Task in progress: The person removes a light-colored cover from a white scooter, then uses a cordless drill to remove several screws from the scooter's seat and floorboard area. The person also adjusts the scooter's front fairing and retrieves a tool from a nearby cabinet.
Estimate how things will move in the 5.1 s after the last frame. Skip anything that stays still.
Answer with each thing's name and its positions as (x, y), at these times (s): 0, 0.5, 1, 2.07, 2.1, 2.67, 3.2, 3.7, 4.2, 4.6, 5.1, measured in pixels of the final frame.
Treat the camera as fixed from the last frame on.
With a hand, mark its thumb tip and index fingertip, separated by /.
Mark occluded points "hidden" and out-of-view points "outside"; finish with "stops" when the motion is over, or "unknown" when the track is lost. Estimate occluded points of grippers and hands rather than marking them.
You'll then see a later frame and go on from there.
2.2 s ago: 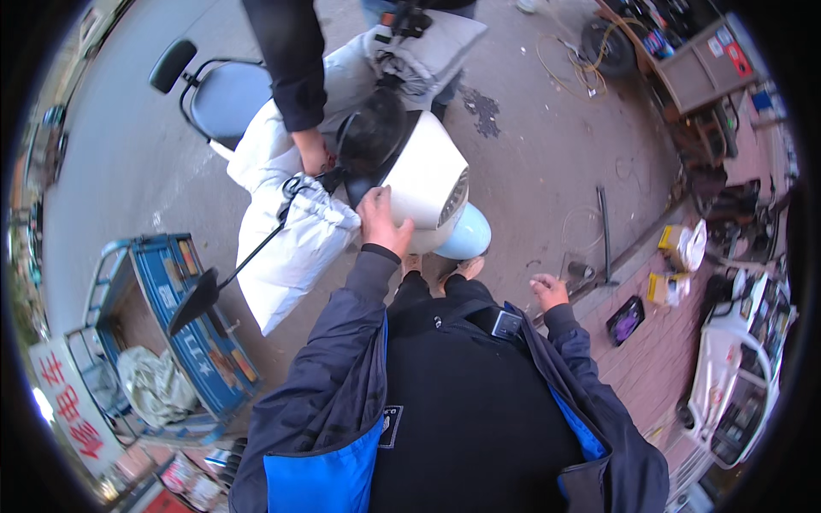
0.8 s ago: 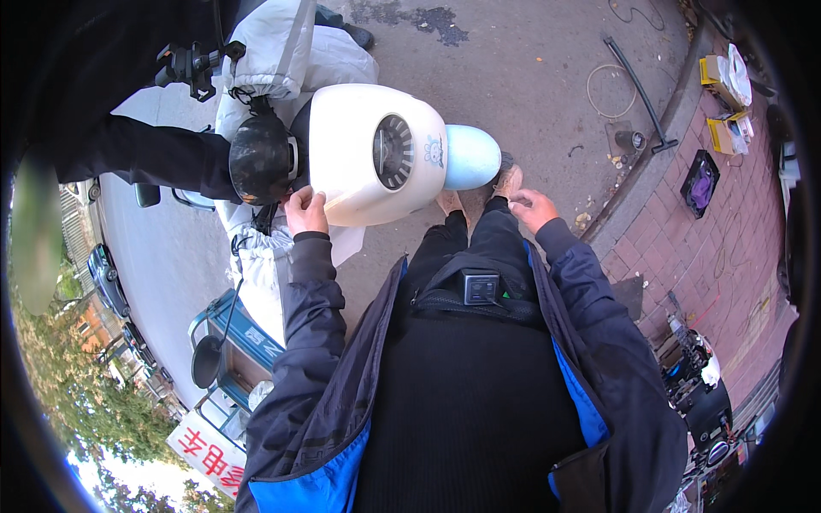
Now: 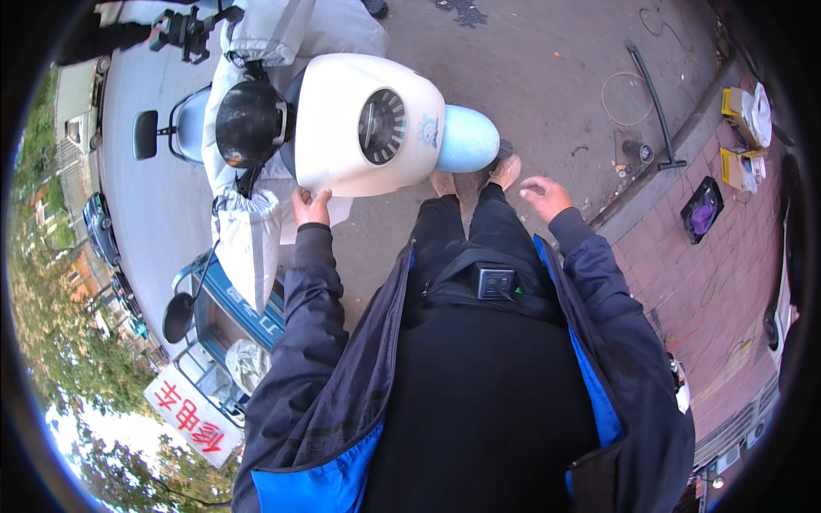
left hand: (326, 189)/(300, 185) (345, 205)/(325, 193) (411, 300)/(410, 300) (421, 302)/(420, 300) (420, 301)/(419, 299) (411, 298)/(411, 294) (414, 298)/(414, 294) (429, 301)/(427, 298) (432, 299)/(429, 296) (426, 300)/(424, 297) (425, 284)/(418, 281)
right hand: (523, 193)/(524, 185) (522, 205)/(522, 194) (514, 234)/(515, 220) (532, 242)/(533, 230) (532, 242)/(534, 231) (533, 240)/(534, 229) (536, 237)/(536, 227) (540, 228)/(540, 217) (536, 226)/(536, 215) (534, 231)/(535, 219) (352, 402)/outside

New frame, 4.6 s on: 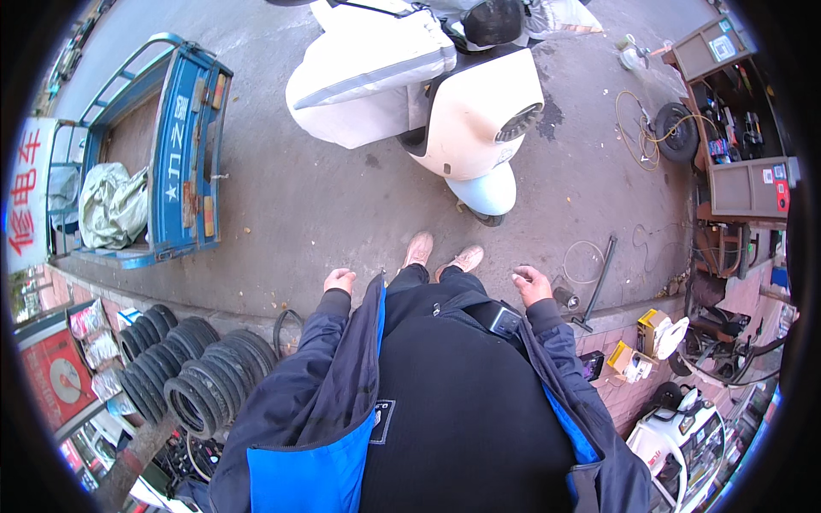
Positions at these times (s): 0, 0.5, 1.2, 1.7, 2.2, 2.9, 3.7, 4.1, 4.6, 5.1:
left hand: (351, 274)/(349, 270) (353, 261)/(345, 254) (388, 210)/(384, 206) (459, 175)/(441, 160) (556, 151)/(551, 148) (660, 105)/(659, 111) (663, 64)/(662, 69) (680, 67)/(679, 70) (677, 56)/(675, 57) (700, 90)/(699, 91)
right hand: (513, 278)/(515, 273) (685, 204)/(758, 186) (633, 237)/(664, 199) (648, 258)/(653, 231) (670, 222)/(669, 226) (701, 183)/(703, 191) (714, 146)/(713, 149) (712, 142)/(711, 144) (715, 128)/(714, 131) (707, 136)/(706, 140)

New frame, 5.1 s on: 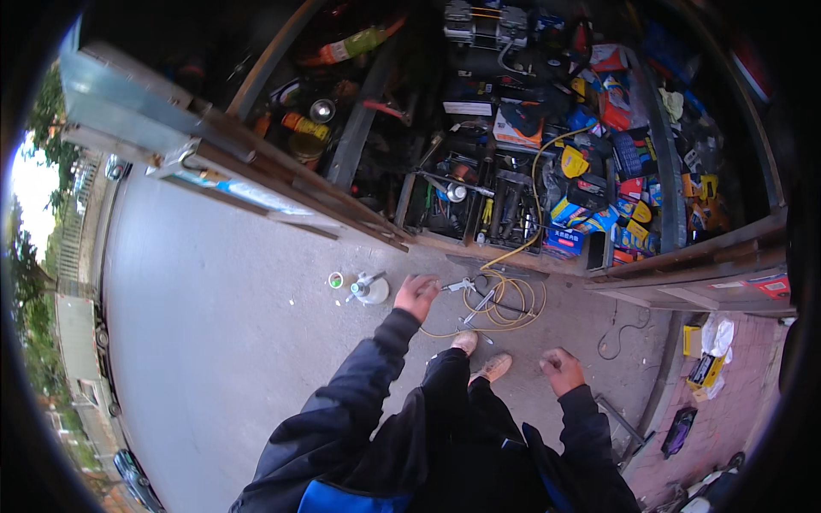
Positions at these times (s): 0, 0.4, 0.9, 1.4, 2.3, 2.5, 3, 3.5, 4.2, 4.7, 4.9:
blue cordless drill: (522, 117) (522, 117) (522, 117) (522, 117) (524, 154) (478, 242) (423, 464) outside outside outside outside
left hand: (432, 287)/(432, 277) (466, 230)/(462, 233) (471, 235)/(467, 241) (445, 256)/(444, 247) (456, 408)/(455, 406) (422, 430)/(420, 425) outside outside outside outside outside
right hand: (542, 364)/(546, 358) (535, 382)/(539, 376) (540, 314)/(543, 305) (552, 157)/(550, 142) (519, 162)/(514, 151) (477, 251)/(473, 248) (437, 471)/(426, 467) outside outside outside outside

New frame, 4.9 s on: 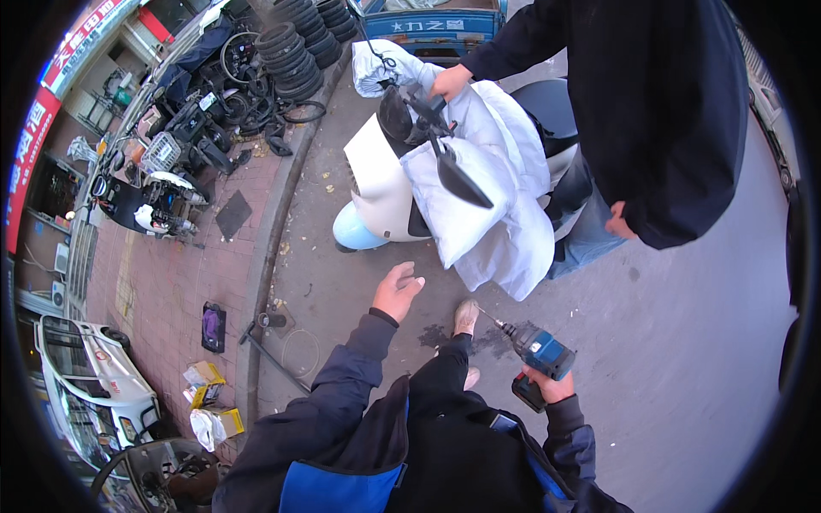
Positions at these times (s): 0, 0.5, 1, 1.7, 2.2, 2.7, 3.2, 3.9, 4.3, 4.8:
blue cordless drill: (540, 355) (577, 316) (569, 294) (594, 291) (588, 321) (587, 345) (593, 362) (591, 361) (607, 350) (618, 326)
left hand: (418, 282)/(411, 266) (466, 236)/(470, 232) (453, 277)/(450, 279) (291, 223)/(253, 199) (332, 400)/(321, 394) (420, 446)/(416, 443) (438, 423)/(430, 417) (471, 400)/(465, 390) (460, 356)/(458, 347) (477, 327)/(474, 319)
right hand: (526, 370)/(531, 364) (566, 329)/(573, 317) (570, 308)/(569, 296) (596, 308)/(593, 294) (586, 346)/(586, 330) (587, 371)/(587, 355) (593, 382)/(595, 372) (593, 379)/(599, 372) (606, 369)/(614, 365) (619, 343)/(624, 339)

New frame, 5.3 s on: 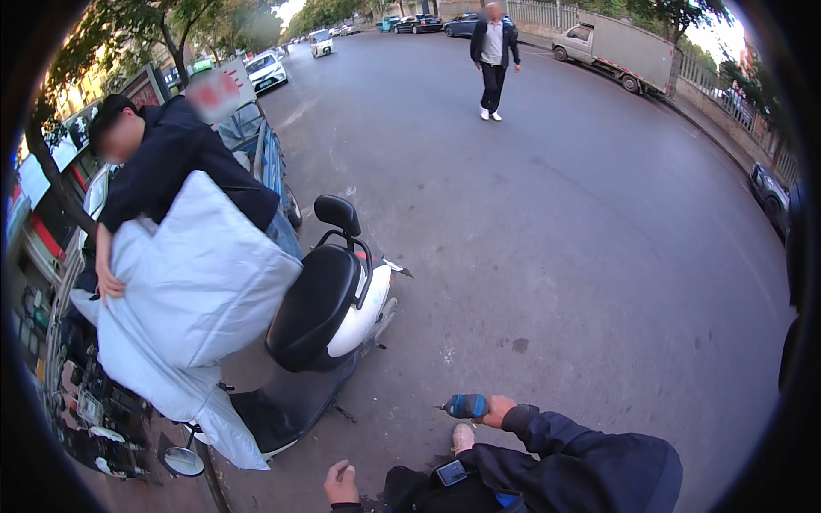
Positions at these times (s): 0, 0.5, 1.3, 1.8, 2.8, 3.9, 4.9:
blue cordless drill: (467, 407) (452, 364) (357, 317) (342, 319) (281, 335) (232, 364) (226, 366)
light grey padded scooter cover: (186, 308) (186, 308) (186, 308) (169, 384) (177, 417) (150, 419) (150, 420)
left hand: (350, 468)/(347, 462) (339, 417)/(336, 412) (268, 419)/(265, 420) (180, 362)/(168, 360) (143, 421)/(147, 428) (151, 464)/(152, 466) (153, 468)/(154, 469)
right hand: (473, 421)/(483, 414) (458, 378)/(467, 371) (366, 327)/(360, 321) (350, 326)/(344, 322) (276, 345)/(279, 344) (225, 368)/(227, 373) (222, 371)/(223, 372)

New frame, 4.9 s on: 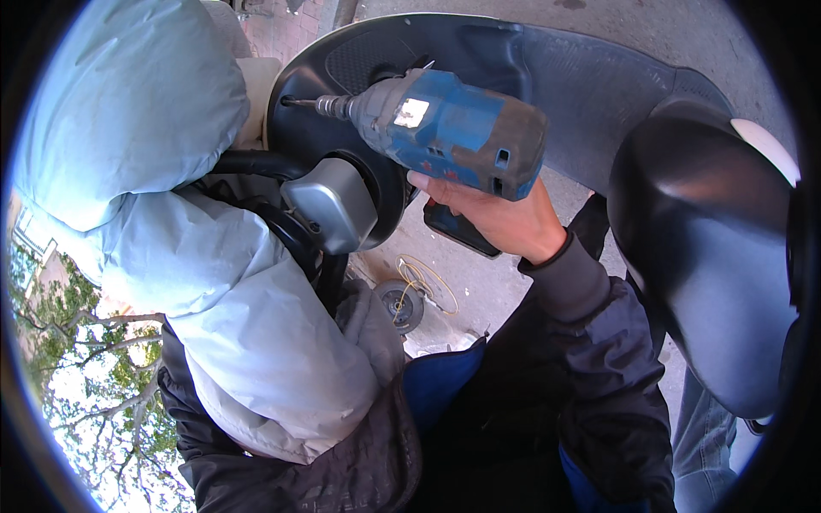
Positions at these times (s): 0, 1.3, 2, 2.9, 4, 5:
blue cordless drill: (455, 141) (451, 158) (458, 163) (544, 465) (482, 481) (444, 460)
light grey padded scooter cover: (199, 237) (255, 196) (265, 204) (327, 115) (275, 440) (275, 440)
left hand: (216, 254)/(217, 234) (217, 218)/(219, 196) (214, 210)/(216, 187) (208, 84)/(213, 80) (419, 450)/(430, 449) (373, 356)/(380, 356)
right hand: (419, 186)/(427, 162) (400, 181)/(413, 182) (410, 182)/(419, 187) (508, 461)/(519, 425) (466, 472)/(472, 472) (435, 451)/(442, 452)

